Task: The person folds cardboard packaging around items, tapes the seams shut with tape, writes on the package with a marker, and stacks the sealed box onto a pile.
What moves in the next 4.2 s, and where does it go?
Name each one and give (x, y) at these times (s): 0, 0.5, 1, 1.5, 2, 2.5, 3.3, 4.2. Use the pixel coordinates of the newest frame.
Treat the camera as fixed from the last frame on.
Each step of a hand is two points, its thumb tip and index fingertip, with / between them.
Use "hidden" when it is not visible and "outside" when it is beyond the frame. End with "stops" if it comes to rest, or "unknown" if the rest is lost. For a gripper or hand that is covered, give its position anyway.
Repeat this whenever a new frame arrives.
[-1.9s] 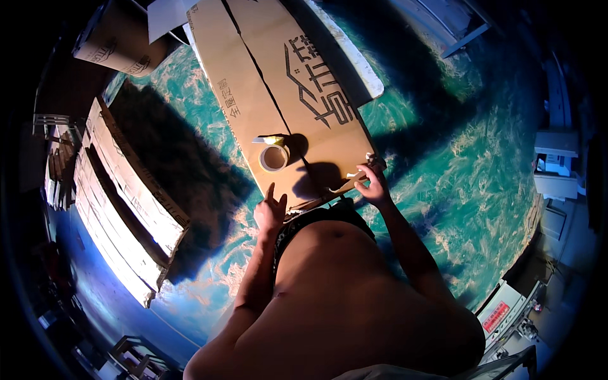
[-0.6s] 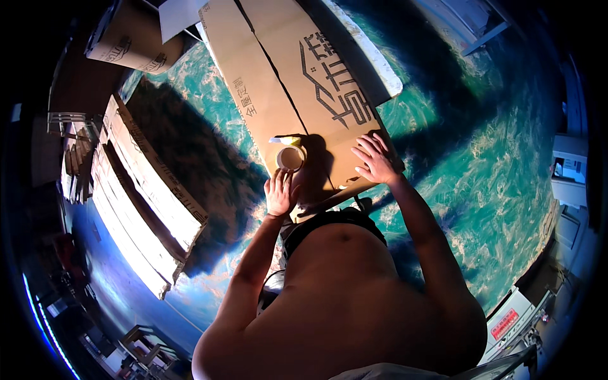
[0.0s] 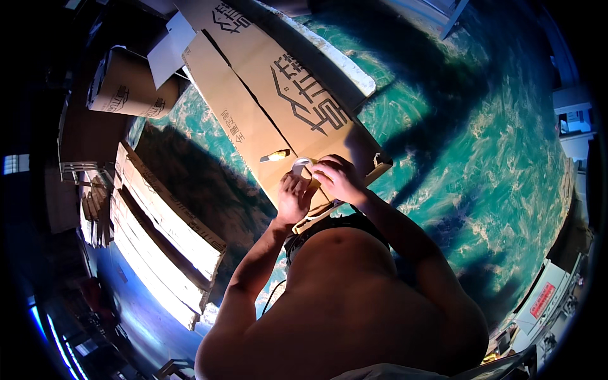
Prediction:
yellow packing tape roll: (304, 172) (336, 174) (287, 77) (289, 86) (266, 86) (255, 141) (217, 98) (235, 132)
yellow utility knife: (275, 156) (275, 156) (275, 156) (275, 156) (296, 106) (275, 85) stops
long printed cardboard package: (266, 114) (266, 114) (286, 90) (243, 84) (243, 84) (243, 84) (227, 68) (277, 78)
left hand: (315, 187)/(310, 182) (346, 186)/(338, 178) (307, 76)/(291, 74) (297, 90)/(295, 88) (285, 86)/(287, 84) (268, 142)/(277, 120) (246, 108)/(236, 102) (231, 115)/(237, 109)
right hand: (317, 174)/(314, 166) (405, 165)/(409, 162) (335, 174)/(333, 172) (296, 115)/(299, 117) (301, 112)/(307, 107) (321, 141)/(325, 144) (275, 166)/(290, 165) (246, 124)/(250, 127)

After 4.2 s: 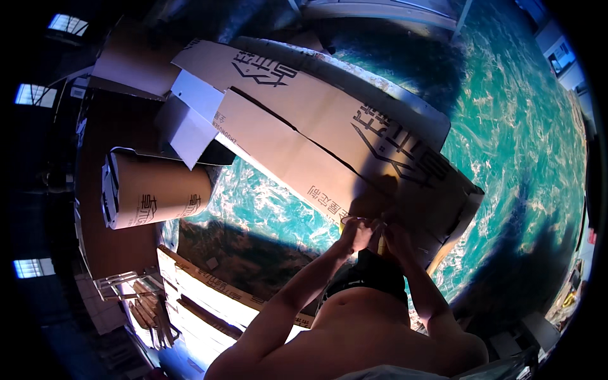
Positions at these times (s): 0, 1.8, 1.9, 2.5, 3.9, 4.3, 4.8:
yellow packing tape roll: (378, 240) (203, 86) (206, 83) (208, 66) (213, 103) (206, 100) hidden
left hand: (370, 224)/(374, 215) (204, 84)/(205, 82) (207, 81)/(209, 80) (206, 75)/(212, 67) (207, 86)/(217, 67) (242, 54)/(246, 38) (232, 61)/(234, 51)
right hand: (386, 228)/(390, 229) (247, 82)/(250, 81) (247, 84)/(250, 82) (225, 50)/(226, 49) (212, 98)/(214, 106) (211, 106)/(215, 113) (316, 131)/(320, 132)

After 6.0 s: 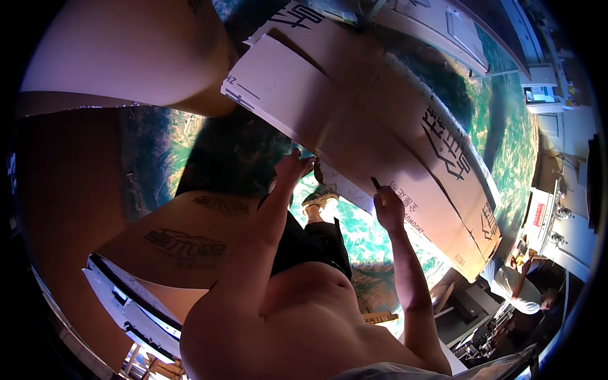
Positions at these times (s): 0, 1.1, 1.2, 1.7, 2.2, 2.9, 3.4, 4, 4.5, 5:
yellow packing tape roll: (312, 168) (353, 152) (368, 154) (405, 188) (405, 172) (349, 206) (359, 216) (360, 218) (344, 211) (334, 211)
yellow utility knife: (377, 186) (366, 119) (366, 119) (366, 119) (366, 119) (366, 119) (366, 119) (360, 131) (376, 225) (381, 205)
left hand: (314, 159)/(298, 151) (352, 134)/(355, 134) (372, 141)/(369, 129) (402, 203)/(400, 176) (354, 182)/(376, 171) (365, 180)/(391, 162) (425, 151)/(426, 128) (366, 215)/(355, 213) (359, 209)/(356, 203) (340, 213)/(338, 209)
right hand: (377, 194)/(380, 191) (358, 140)/(363, 138) (376, 137)/(379, 137) (420, 110)/(419, 108) (414, 143)/(422, 137) (357, 201)/(350, 208) (388, 219)/(388, 216) (352, 130)/(354, 126) (370, 209)/(371, 215) (371, 199)/(368, 197)

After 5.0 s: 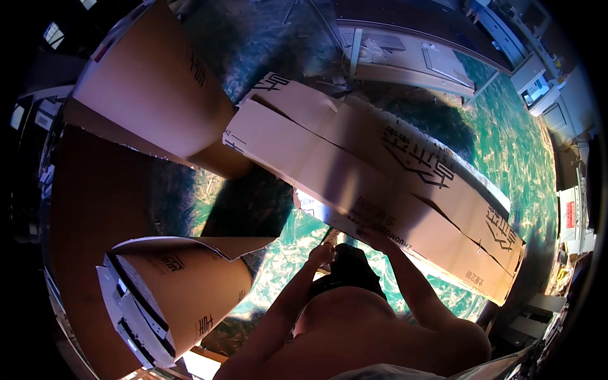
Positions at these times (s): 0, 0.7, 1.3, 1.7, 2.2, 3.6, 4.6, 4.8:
yellow packing tape roll: (328, 251) (354, 185) (354, 185) (354, 185) (354, 185) (354, 185) (354, 185) (438, 227)
yellow utility knife: (361, 232) (397, 174) (476, 210) stops
long printed cardboard package: (380, 176) (380, 176) (380, 176) (380, 176) (380, 176) (410, 198) (456, 224) (459, 215)
left hand: (334, 252)/(333, 250) (316, 147)/(320, 131) (273, 130)/(277, 116) (286, 152)/(293, 138) (284, 176)/(300, 166) (335, 143)/(336, 141) (424, 229)/(432, 234) (425, 229)/(429, 230)
right hand: (359, 234)/(358, 233) (398, 198)/(411, 194) (384, 221)/(393, 237) (406, 237)/(414, 247) (301, 225)/(313, 242) (313, 213)/(314, 224) (323, 221)/(323, 246) (332, 223)/(333, 238)

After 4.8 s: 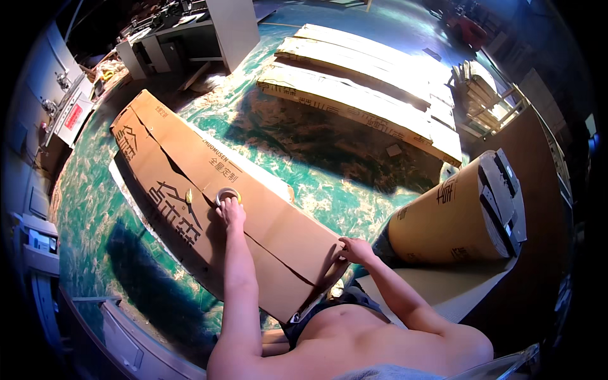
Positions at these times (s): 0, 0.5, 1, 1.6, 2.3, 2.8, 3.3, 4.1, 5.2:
yellow packing tape roll: (228, 199) (327, 268) (329, 269) (334, 254) (340, 267) (326, 305) (311, 303) (313, 312) (314, 278)
long printed cardboard package: (214, 204) (228, 213) stops
left hand: (241, 204)/(237, 199) (320, 283)/(322, 279) (314, 284)/(319, 284) (335, 266)/(342, 264) (332, 240)/(335, 249) (310, 247)/(310, 252) (293, 262)/(292, 261) (298, 276)/(297, 277) (327, 279)/(314, 274)
right hand: (339, 252)/(340, 238) (322, 246)/(321, 250) (339, 259)/(332, 254) (335, 247)/(342, 236) (328, 216)/(331, 207) (292, 227)/(296, 219) (289, 234)/(284, 234) (298, 242)/(292, 244) (356, 261)/(361, 259)

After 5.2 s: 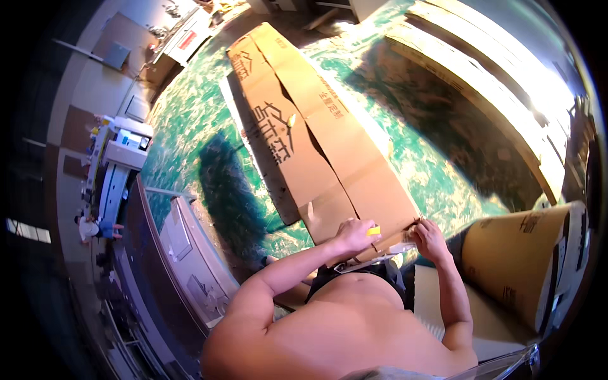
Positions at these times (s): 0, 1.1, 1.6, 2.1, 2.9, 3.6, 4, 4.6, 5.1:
yellow packing tape roll: (371, 232) (357, 155) (363, 198) (357, 160) (356, 216) (307, 154) (307, 164) (308, 181) (345, 246)
yellow utility knife: (292, 122) (292, 122) (260, 118) (296, 127) (347, 143) (347, 143) (364, 141) (322, 156) (321, 149)
long printed cardboard package: (313, 142) (305, 125) stops
left hand: (380, 236)/(372, 228) (361, 157)/(361, 145) (380, 185)/(382, 178) (383, 160)/(382, 159) (355, 217)/(357, 208) (324, 157)/(313, 153) (327, 170)/(326, 169) (313, 170)/(317, 168) (343, 257)/(352, 242)
right hand: (414, 232)/(419, 232) (370, 151)/(368, 158) (293, 135)/(295, 133) (402, 153)/(402, 159) (420, 227)/(419, 231) (348, 207)/(348, 210) (367, 144)/(374, 149) (322, 166)/(327, 170) (362, 237)/(361, 239)

